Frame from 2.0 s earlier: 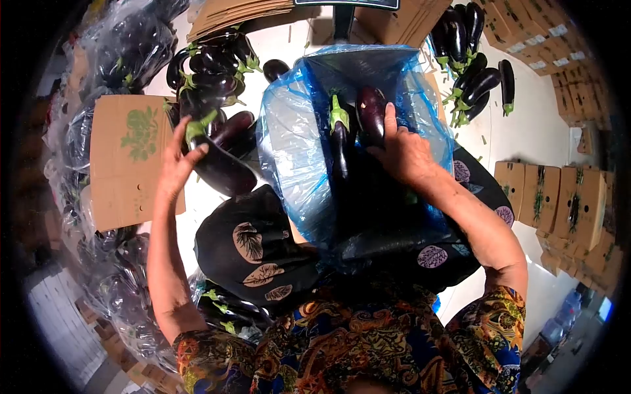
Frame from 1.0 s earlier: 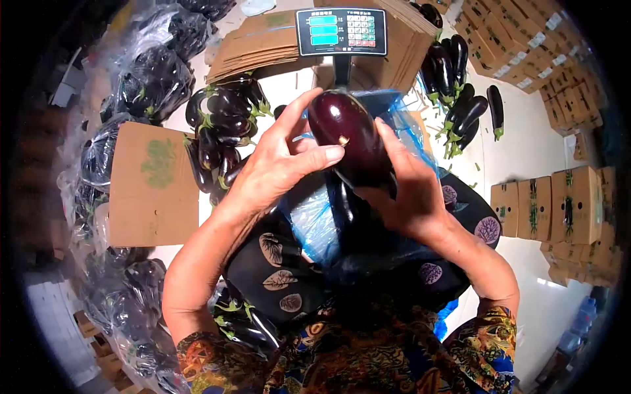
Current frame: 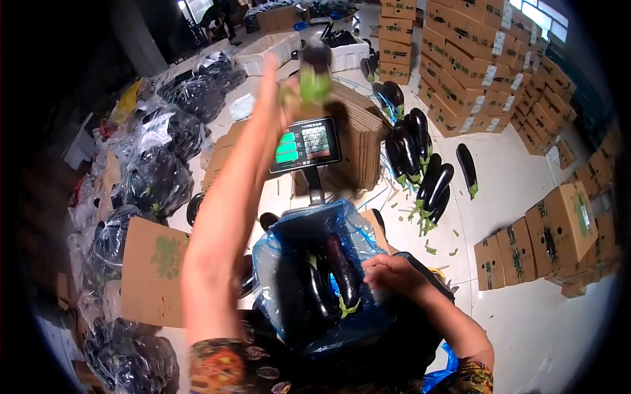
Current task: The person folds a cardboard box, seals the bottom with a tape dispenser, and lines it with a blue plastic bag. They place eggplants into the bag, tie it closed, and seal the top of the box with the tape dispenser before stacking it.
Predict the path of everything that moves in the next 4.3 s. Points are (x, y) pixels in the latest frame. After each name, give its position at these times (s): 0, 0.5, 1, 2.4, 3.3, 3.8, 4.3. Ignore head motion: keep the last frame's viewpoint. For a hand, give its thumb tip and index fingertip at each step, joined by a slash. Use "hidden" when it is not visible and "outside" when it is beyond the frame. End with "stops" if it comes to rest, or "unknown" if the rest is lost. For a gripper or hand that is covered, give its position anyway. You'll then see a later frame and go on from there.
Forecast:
large reddish-purple eggplant: hidden hidden hidden (241, 317) (334, 288) (335, 286) (317, 287)
left hand: (281, 72)/(300, 89) (190, 252)/(196, 245) outside (221, 286)/(246, 285) (339, 271)/(331, 262) (345, 268)/(337, 266) (204, 280)/(209, 269)
right hand: (371, 271)/(365, 273) (350, 340)/(333, 317) (341, 340)/(329, 335) (347, 373)/(327, 361) (353, 302)/(354, 289) (345, 294)/(345, 282) (331, 306)/(323, 291)

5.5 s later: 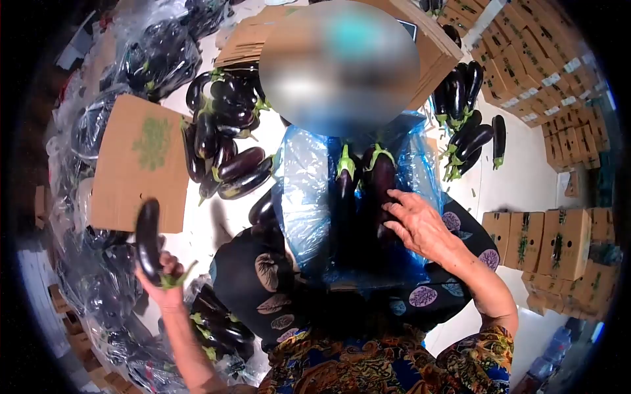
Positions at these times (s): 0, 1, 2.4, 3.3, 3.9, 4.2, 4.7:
slender dark eggplant: (149, 239) (359, 184) (354, 185) (353, 179) stops
blue plastic bag: (357, 202) (357, 202) (357, 202) (357, 202) (362, 194) (367, 194) (361, 199)
left hand: (139, 259)/(162, 239) (369, 186)/(364, 192) (358, 206)/(344, 161) (349, 152)/(344, 133) (324, 94)/(322, 101) (331, 91)/(325, 91) (325, 130)/(321, 131)
right hand: (392, 225)/(389, 207) (402, 230)/(398, 209) (403, 227)/(390, 209) (446, 173)/(450, 144) (424, 126)/(429, 135) (452, 148)/(450, 151) (435, 180)/(435, 179)

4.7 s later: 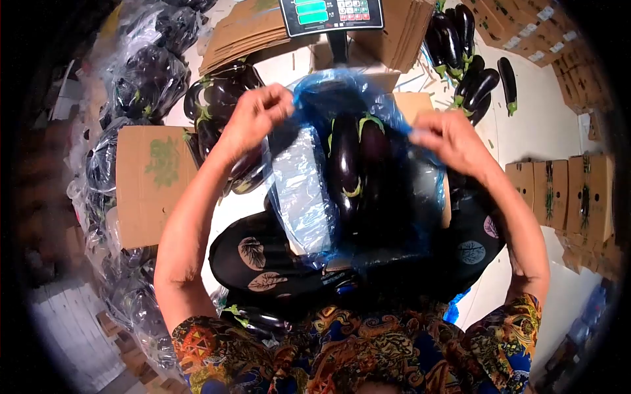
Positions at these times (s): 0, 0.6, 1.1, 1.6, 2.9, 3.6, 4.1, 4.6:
blue plastic bag: (355, 172) (365, 196) (361, 196) (371, 185) (359, 170) (358, 154) (362, 161) (365, 179)
left hand: (292, 115)/(288, 118) (320, 207)/(326, 197) (316, 262)/(322, 247) (352, 176)/(349, 180) (366, 202)/(372, 194) (395, 226)/(400, 217) (379, 173)/(394, 165) (349, 184)/(349, 177)
right hand: (420, 141)/(422, 140) (423, 215)/(425, 207) (429, 251)/(423, 242) (423, 206)/(424, 204) (376, 161)/(373, 164) (355, 195)/(356, 194) (355, 212)/(360, 209) (372, 164)/(372, 161)

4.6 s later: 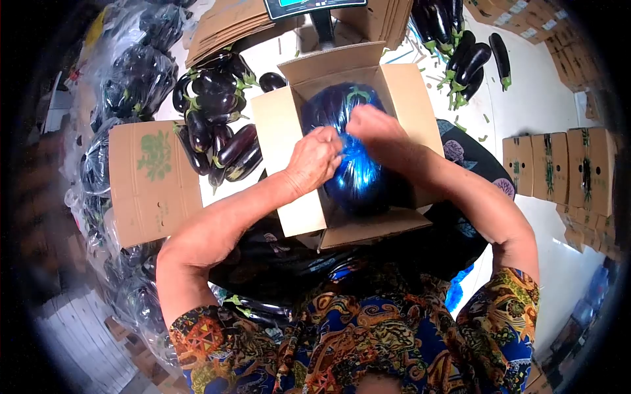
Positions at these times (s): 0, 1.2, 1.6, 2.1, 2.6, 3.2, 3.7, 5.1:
blue plastic bag: (355, 153) (349, 171) (330, 123) (330, 123) (330, 123) (330, 123) (330, 123) hidden
cardboard box with green print: (350, 146) (351, 157) (352, 155) (352, 150) (334, 152) (335, 130) (350, 129) (354, 126)
left hand: (339, 159)/(339, 152) (327, 127)/(337, 104) (351, 150)/(340, 108) (351, 188)/(349, 114) (333, 160)/(334, 105) (286, 80)/(284, 72) (333, 75)/(309, 46) (357, 73)/(343, 49)
right hand: (361, 137)/(360, 134) (345, 160)/(351, 148) (385, 229)/(391, 212) (409, 142)/(424, 117) (352, 177)/(360, 140) (349, 167)/(355, 122) (341, 131)/(342, 114) (371, 87)/(376, 39)

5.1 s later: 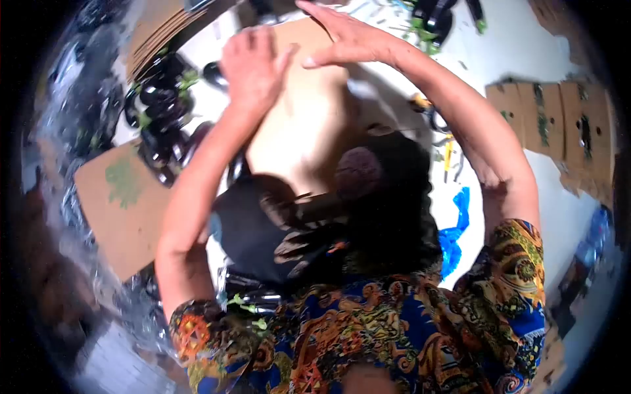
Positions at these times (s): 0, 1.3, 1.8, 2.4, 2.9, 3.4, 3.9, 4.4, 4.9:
cardboard box with green print: (301, 108) (292, 113) (285, 108) (285, 108) (285, 108) (281, 107) (257, 103) (273, 97) (276, 101)
yellow tape dispenser: (430, 110) (404, 20) (269, 79) (259, 91) (265, 102) (271, 101) (278, 99) (276, 106) (382, 92)
left hand: (290, 49)/(267, 26) (282, 44)/(270, 26) (175, 81)/(214, 74) (203, 101)/(219, 102) (192, 125)/(199, 131) (252, 109)/(250, 109) (226, 68)/(222, 57) (279, 44)/(266, 36) (278, 44)/(264, 36)
right hand: (309, 61)/(308, 3) (393, 56)/(398, 8) (276, 112)/(275, 64) (267, 125)/(264, 71) (286, 124)/(281, 76) (282, 115)/(273, 74) (306, 97)/(280, 70) (306, 109)/(290, 73) (403, 99)/(396, 72)

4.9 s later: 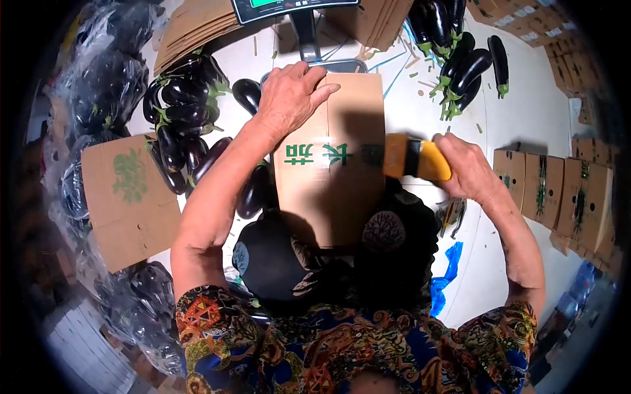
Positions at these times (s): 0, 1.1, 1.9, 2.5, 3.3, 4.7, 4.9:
cardboard box with green print: (329, 158) (328, 138) (309, 142) (342, 146) (321, 138) (347, 146) (363, 149)
yellow tape dispenser: (416, 160) (319, 131) (406, 157) (419, 163) (310, 135) (423, 155) (482, 100)
left hand: (333, 90)/(319, 77) (258, 109)/(286, 111) (268, 105)/(269, 102) (290, 111)/(313, 118) (269, 109)/(271, 97) (291, 107)/(288, 95) (358, 156)/(347, 97)
right hand: (435, 172)/(436, 147) (350, 151)/(347, 118) (423, 173)/(425, 150) (422, 180)/(431, 153) (343, 156)/(346, 127) (415, 154)/(422, 143) (484, 101)/(472, 96)

